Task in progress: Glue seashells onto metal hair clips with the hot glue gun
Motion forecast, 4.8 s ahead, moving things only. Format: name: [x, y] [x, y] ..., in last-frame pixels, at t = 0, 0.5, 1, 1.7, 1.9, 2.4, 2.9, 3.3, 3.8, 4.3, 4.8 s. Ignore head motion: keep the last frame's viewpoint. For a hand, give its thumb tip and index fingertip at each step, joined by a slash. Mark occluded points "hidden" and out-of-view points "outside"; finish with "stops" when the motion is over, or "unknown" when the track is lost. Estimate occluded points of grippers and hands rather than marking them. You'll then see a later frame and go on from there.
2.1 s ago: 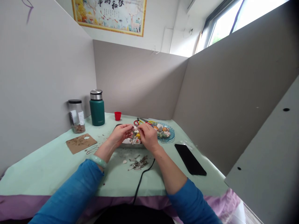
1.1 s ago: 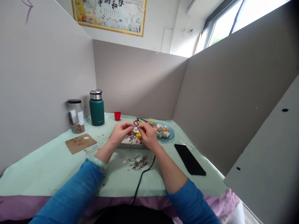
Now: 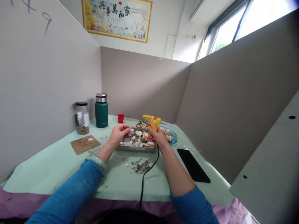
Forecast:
yellow hot glue gun: [153, 121] [146, 126] stops
right hand: [148, 127]/[148, 127] [143, 133]/[141, 134] stops

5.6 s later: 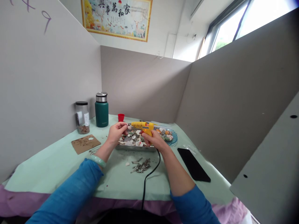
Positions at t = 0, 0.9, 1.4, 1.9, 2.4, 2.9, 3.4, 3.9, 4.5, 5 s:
yellow hot glue gun: [146, 126] [145, 126] [145, 135] [146, 139] stops
small white seashell: [128, 164] [128, 164] [128, 164] hidden hidden hidden [131, 129] [132, 128] [134, 127] [135, 127]
left hand: [129, 125]/[128, 125] [128, 125]/[127, 125] [129, 125]/[128, 125] [129, 125]/[128, 126] [129, 126]/[128, 126] [130, 126]/[129, 126] [133, 128]/[132, 128] stops
right hand: [142, 134]/[141, 135] [142, 135]/[141, 136] [145, 139]/[148, 135] [127, 163]/[129, 162] [131, 162]/[131, 161] [126, 161]/[124, 161] [131, 130]/[132, 130] [134, 128]/[133, 128] [136, 127]/[136, 126] [134, 130]/[135, 130]

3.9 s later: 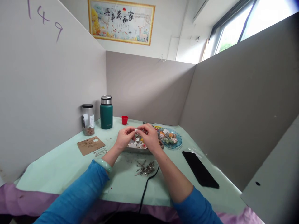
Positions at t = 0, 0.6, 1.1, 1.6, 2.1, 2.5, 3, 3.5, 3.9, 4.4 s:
metal hair clip with white shell: [136, 131] [137, 130] [137, 130] [139, 132] [140, 133] [148, 132] [162, 132] [172, 139] hidden hidden
small white seashell: [136, 130] [139, 130] [139, 130] [141, 132] [141, 133] [150, 133] [163, 132] [173, 139] hidden hidden
left hand: [139, 130]/[138, 131] [138, 129]/[137, 130] [139, 130]/[138, 131] [139, 130]/[140, 131] [141, 133]/[140, 133] [149, 130]/[147, 131] [162, 129]/[160, 128] [144, 131]/[143, 133] [143, 132]/[141, 134] [132, 129]/[130, 129]
right hand: [138, 130]/[138, 130] [141, 129]/[141, 128] [138, 132]/[139, 132] [140, 133]/[141, 133] [141, 135]/[141, 134] [148, 133]/[149, 133] [162, 132]/[163, 134] [172, 140]/[173, 142] [177, 147]/[177, 148] [173, 144]/[173, 146]

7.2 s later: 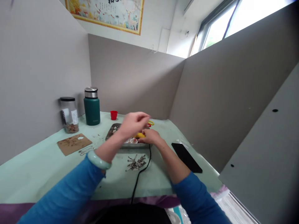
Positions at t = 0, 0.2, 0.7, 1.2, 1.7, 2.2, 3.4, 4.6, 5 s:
yellow hot glue gun: hidden [140, 132] [165, 127] [156, 137] [159, 137] stops
left hand: [151, 123]/[151, 123] [125, 122]/[126, 124] [129, 136]/[130, 134] [127, 135]/[127, 135] [135, 129]/[132, 129] [129, 131]/[128, 134] [132, 133]/[132, 131] stops

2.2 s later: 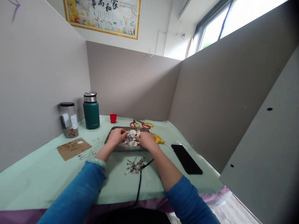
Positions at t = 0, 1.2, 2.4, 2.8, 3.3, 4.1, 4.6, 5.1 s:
left hand: [128, 133]/[127, 136] [131, 135]/[131, 133] [132, 135]/[130, 136] [133, 136]/[130, 135] [134, 133]/[133, 133] [131, 137]/[131, 133] [131, 132]/[128, 132] [126, 136]/[127, 134]
right hand: [137, 138]/[139, 139] [134, 133]/[135, 132] [139, 142]/[138, 140] [133, 135]/[134, 133] [132, 134]/[133, 132] [134, 135]/[134, 136] [131, 141]/[131, 141] [135, 132]/[134, 134]

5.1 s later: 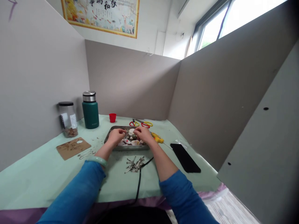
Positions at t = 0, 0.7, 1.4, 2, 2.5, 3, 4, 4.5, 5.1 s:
left hand: [125, 136]/[126, 134] [132, 137]/[130, 136] [132, 136]/[131, 135] [129, 137]/[131, 132] [131, 132]/[129, 134] [130, 132]/[128, 134] stops
right hand: [134, 132]/[133, 133] [134, 131]/[134, 134] [139, 144]/[138, 142] [133, 132]/[132, 132] [131, 133]/[132, 136] [131, 134]/[131, 135] [129, 133]/[130, 134] [131, 132]/[131, 132] [130, 133]/[129, 134]

